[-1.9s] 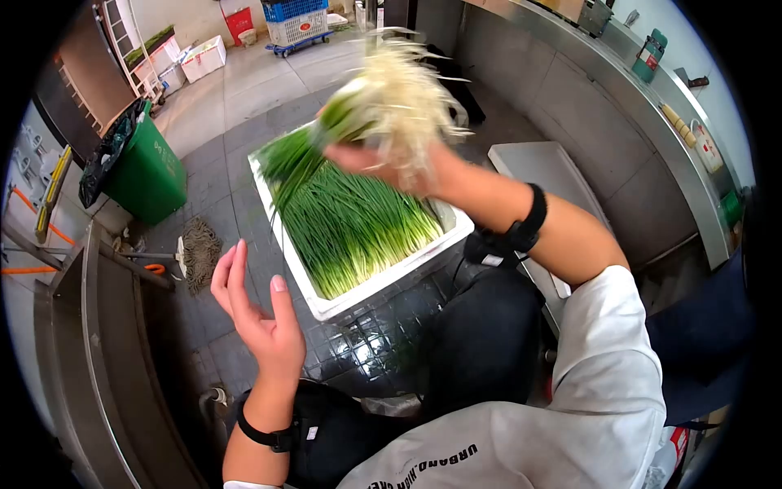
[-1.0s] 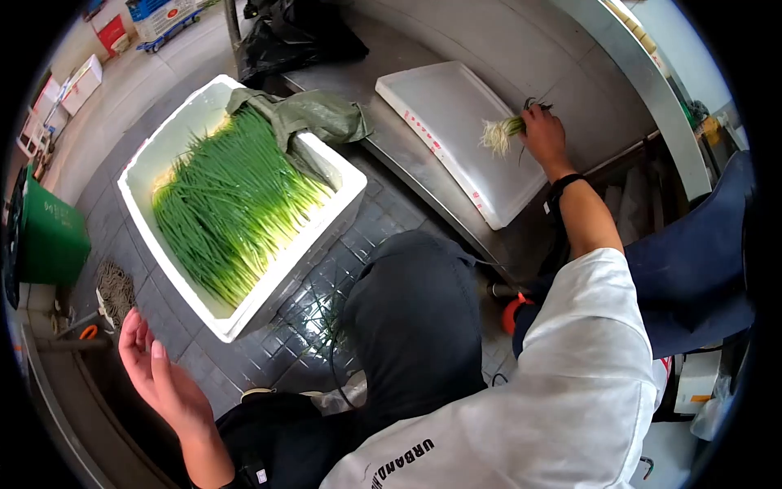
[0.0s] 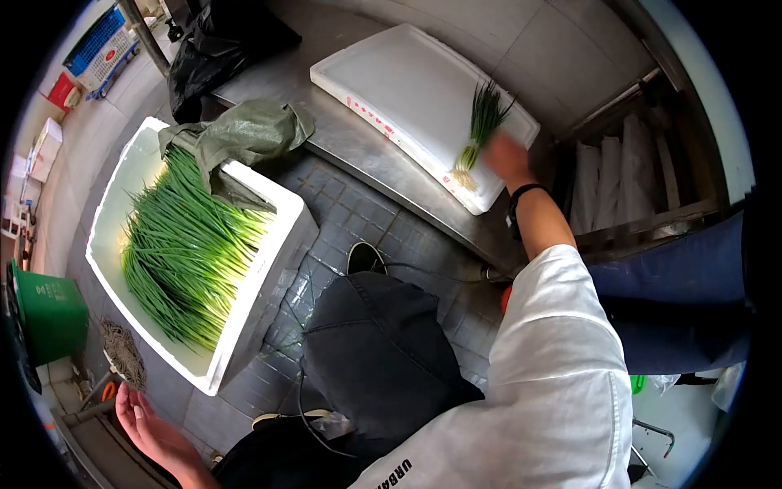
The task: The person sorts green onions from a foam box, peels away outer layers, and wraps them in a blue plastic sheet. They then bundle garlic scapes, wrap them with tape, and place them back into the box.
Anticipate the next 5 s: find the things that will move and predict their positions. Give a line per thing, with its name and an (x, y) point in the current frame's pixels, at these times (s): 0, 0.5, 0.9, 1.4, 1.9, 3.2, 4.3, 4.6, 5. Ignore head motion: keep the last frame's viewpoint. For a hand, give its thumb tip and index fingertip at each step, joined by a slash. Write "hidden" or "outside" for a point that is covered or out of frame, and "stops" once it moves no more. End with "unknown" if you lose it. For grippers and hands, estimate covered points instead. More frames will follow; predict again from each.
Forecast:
taped bundle of green onions: (479, 134) (476, 130) (487, 136) (509, 136) (416, 215) stops
white tape roll: hidden hidden (490, 156) (518, 148) (461, 124) (154, 276) (157, 289) (166, 282) (166, 299)
left hand: (131, 407)/(118, 384) (134, 405)/(126, 385) (130, 408)/(122, 388) (123, 415)/(116, 394) (124, 418)/(124, 397) (130, 421)/(133, 410) stops
right hand: (490, 151)/(493, 147) (463, 137)/(478, 144) (480, 127)/(487, 139) (508, 119)/(514, 124) (434, 103)/(447, 104) (132, 289)/(141, 277) (137, 294)/(150, 285) (143, 291)/(156, 269) (146, 306)/(151, 277)

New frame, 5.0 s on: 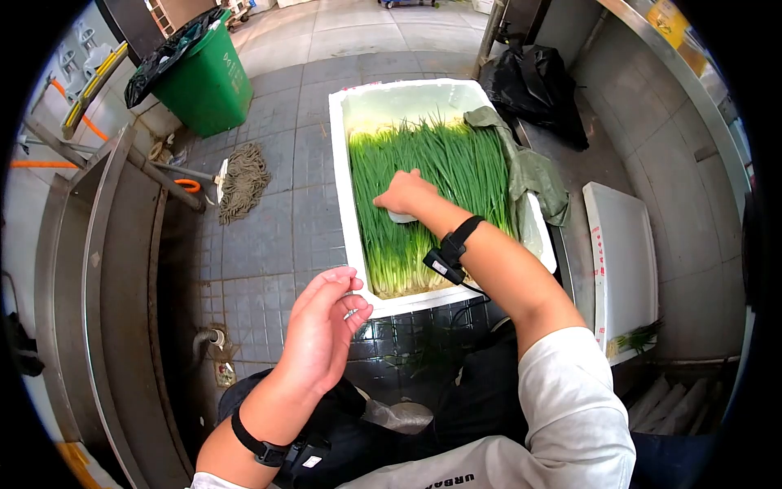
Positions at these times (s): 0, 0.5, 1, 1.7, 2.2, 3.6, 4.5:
white tape roll: (401, 214) (398, 220) (393, 238) (422, 177) (393, 192) (426, 184) (472, 218)
left hand: (343, 276)/(351, 271) (344, 276)/(352, 271) (347, 275)/(355, 270) (358, 284)/(368, 280) (357, 289)/(367, 287) (354, 286)/(364, 281) (378, 292)/(385, 289)
right hand: (381, 199)/(402, 185) (369, 212)/(391, 188) (364, 230)/(381, 190) (411, 154)/(410, 153) (374, 177)/(377, 178) (408, 164)/(398, 153) (443, 207)/(428, 187)

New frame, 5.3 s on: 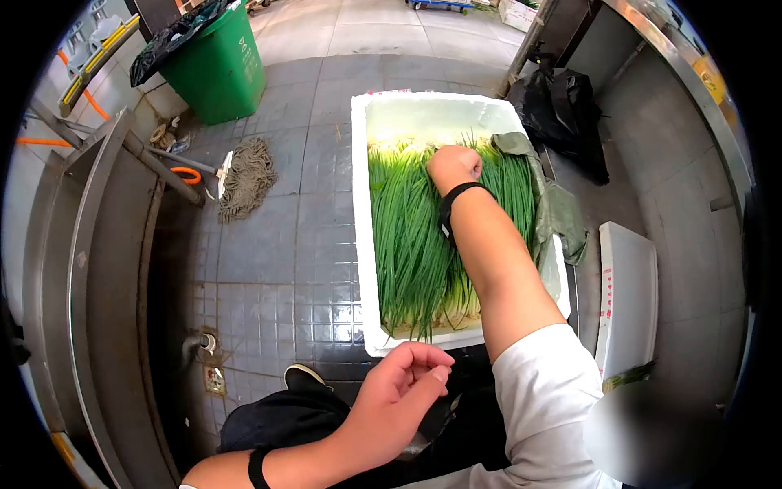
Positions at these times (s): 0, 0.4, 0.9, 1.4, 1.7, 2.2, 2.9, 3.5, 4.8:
white tape roll: (469, 200) (457, 178) (485, 163) (584, 154) (698, 229) (558, 408) hidden hidden hidden
loose bunch of green onions: (422, 220) (434, 215) (457, 183) (520, 178) (643, 247) (451, 383) (280, 378) (319, 383) (325, 375)
left hand: (443, 369)/(448, 362) (436, 362)/(441, 355) (430, 351)/(434, 343) (425, 345)/(428, 333) (426, 382)/(393, 301) (488, 392)/(465, 337) (246, 364)/(275, 307) (303, 360)/(330, 313) (307, 325)/(328, 318)
right hand: (436, 165)/(450, 168) (447, 159)/(464, 160) (477, 133)/(483, 140) (565, 129)/(561, 118) (682, 202)/(675, 155) (482, 445)/(515, 375) unknown

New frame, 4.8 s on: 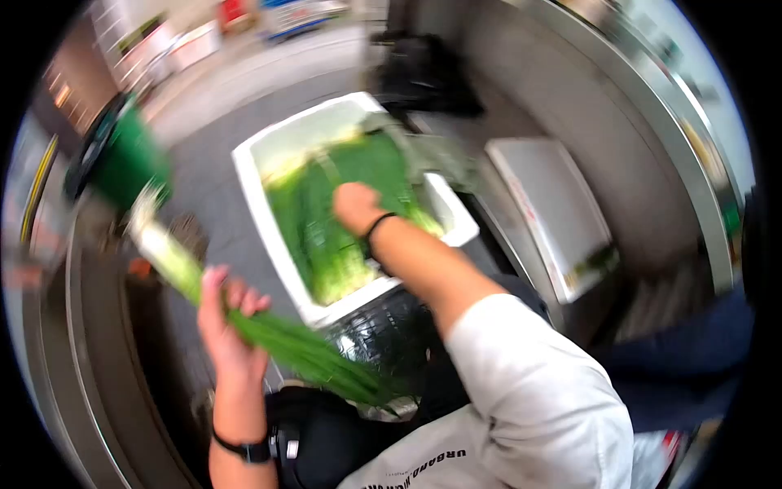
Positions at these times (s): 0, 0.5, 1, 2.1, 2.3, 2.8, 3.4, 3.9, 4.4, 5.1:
loose bunch of green onions: (244, 318) (263, 319) (251, 312) (232, 301) (208, 308) (210, 307) (218, 304) (231, 303) (235, 302) (224, 307)
single green onion: (334, 178) (347, 148) (365, 107) (217, 149) (220, 204) (233, 238) (248, 249) (253, 237) stops
left hand: (209, 272)/(224, 271) (230, 266)/(243, 265) (224, 271)/(235, 269) (222, 271)/(225, 238) (180, 283)/(181, 243) (186, 284)/(185, 240) (218, 284)/(215, 238) (223, 279)/(223, 241) (223, 279)/(229, 242) (206, 283)/(214, 238)
right hand: (342, 202)/(344, 203) (351, 183)/(349, 177) (377, 97)/(360, 96) (263, 128)/(255, 121) (273, 186)/(264, 174) (283, 240)/(278, 222) (285, 247)/(276, 224) (279, 267)/(279, 247) (270, 259)/(279, 252) (327, 304)/(326, 298)

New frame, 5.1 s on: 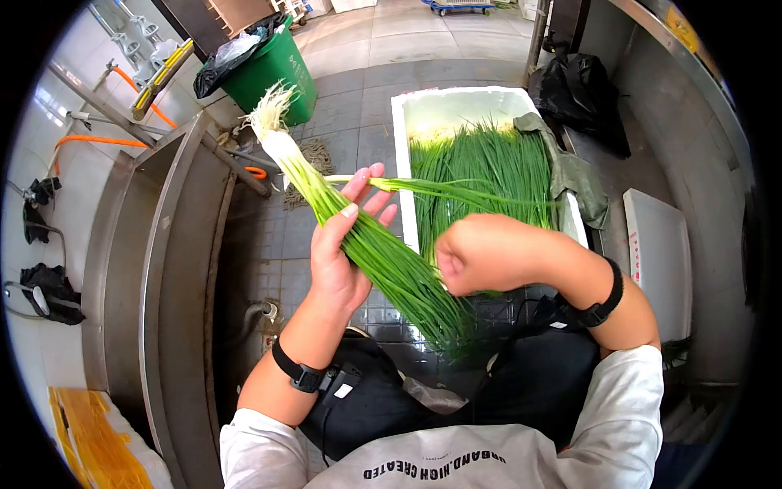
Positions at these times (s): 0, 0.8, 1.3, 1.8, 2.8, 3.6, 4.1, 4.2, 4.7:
loose bunch of green onions: (354, 232) (363, 231) (390, 235) (388, 233) (385, 234) (370, 233) (352, 224) (351, 225) (374, 215)
single green onion: (413, 186) (401, 226) (411, 204) (410, 208) (411, 211) (386, 223) hidden hidden hidden
left hand: (350, 203)/(369, 167) (373, 228)/(389, 188) (412, 244)/(419, 205) (402, 243)/(423, 209) (403, 229)/(418, 215) (371, 208)/(387, 203) (320, 199)/(370, 196) (301, 201)/(367, 193) (361, 214)/(384, 189)
right hand: (454, 271)/(453, 265) (429, 277)/(429, 280) (404, 225)/(411, 213) (412, 209)/(411, 210) (413, 212)/(415, 217) (520, 194)/(508, 199) (482, 356)/(467, 347) (481, 340)/(473, 330) (382, 226)/(397, 218)

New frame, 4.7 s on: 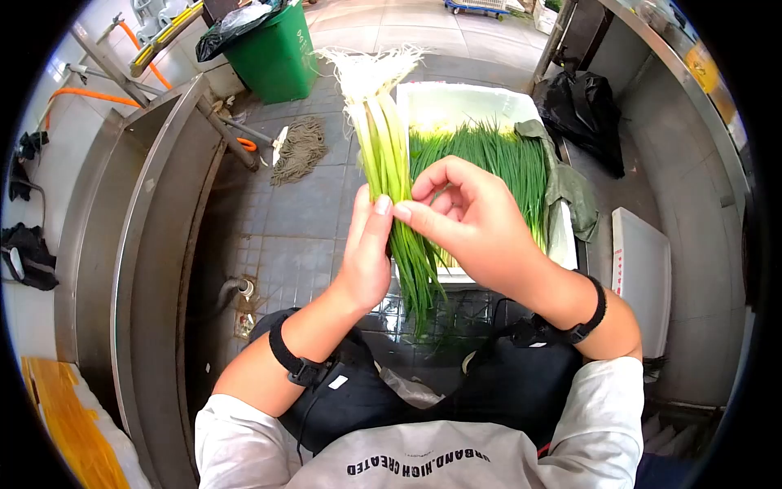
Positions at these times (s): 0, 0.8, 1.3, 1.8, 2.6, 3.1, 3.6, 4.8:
loose bunch of green onions: (393, 196) (396, 205) (405, 211) (409, 209) (349, 200) (362, 200) (379, 198) (391, 204)
peeled green onion leaf: hidden (445, 214) (457, 202) (499, 177) (574, 264) hidden hidden hidden
left hand: (379, 193)/(402, 171) (412, 202)/(409, 185) (396, 196)/(415, 183) (422, 201)/(413, 195) (349, 166)/(349, 166) (367, 179)/(368, 169) (387, 188)/(377, 169) (383, 203)/(396, 177)
right hand: (405, 207)/(419, 202) (439, 183)/(447, 189) (451, 169)/(440, 183) (495, 125)/(493, 129) (604, 256)/(609, 235) (535, 260)/(541, 173) unknown

